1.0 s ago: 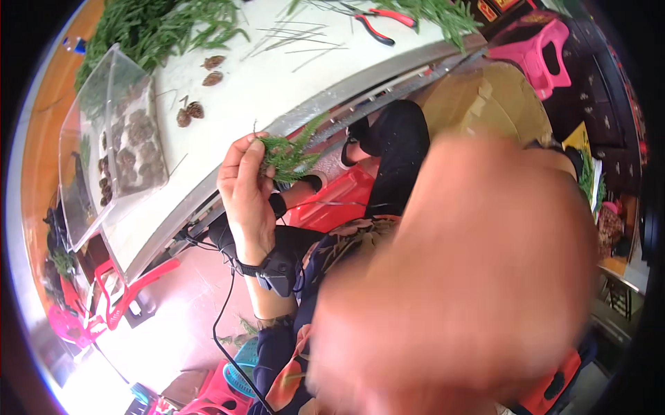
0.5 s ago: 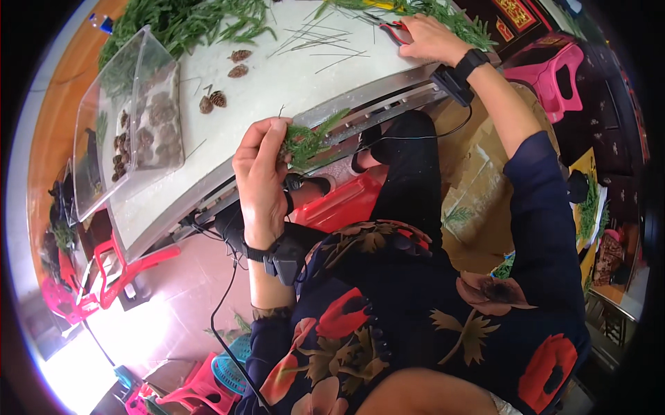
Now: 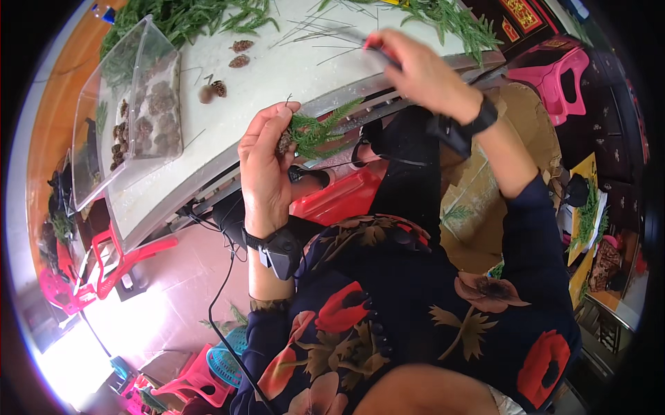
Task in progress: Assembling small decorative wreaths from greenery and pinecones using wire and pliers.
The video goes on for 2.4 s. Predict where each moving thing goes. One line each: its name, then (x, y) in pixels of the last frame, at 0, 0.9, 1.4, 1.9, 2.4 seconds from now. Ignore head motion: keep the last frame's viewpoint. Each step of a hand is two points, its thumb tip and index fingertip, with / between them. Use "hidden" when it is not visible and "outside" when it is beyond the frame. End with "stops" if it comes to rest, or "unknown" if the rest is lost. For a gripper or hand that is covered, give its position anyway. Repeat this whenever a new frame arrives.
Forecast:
green sprig with pinecone and wire: (308, 134) (310, 145) (308, 137) (306, 149) (310, 146)
red and black needle-nose pliers: (369, 45) (343, 102) (342, 114) stops
left hand: (281, 112)/(289, 107) (289, 120)/(301, 114) (284, 116)/(296, 111) (280, 122)/(293, 117) (295, 128)/(302, 121)
right hand: (385, 67)/(374, 42) (363, 115)/(358, 94) (361, 135)/(362, 119) (359, 128)/(357, 104) (355, 129)/(357, 113)

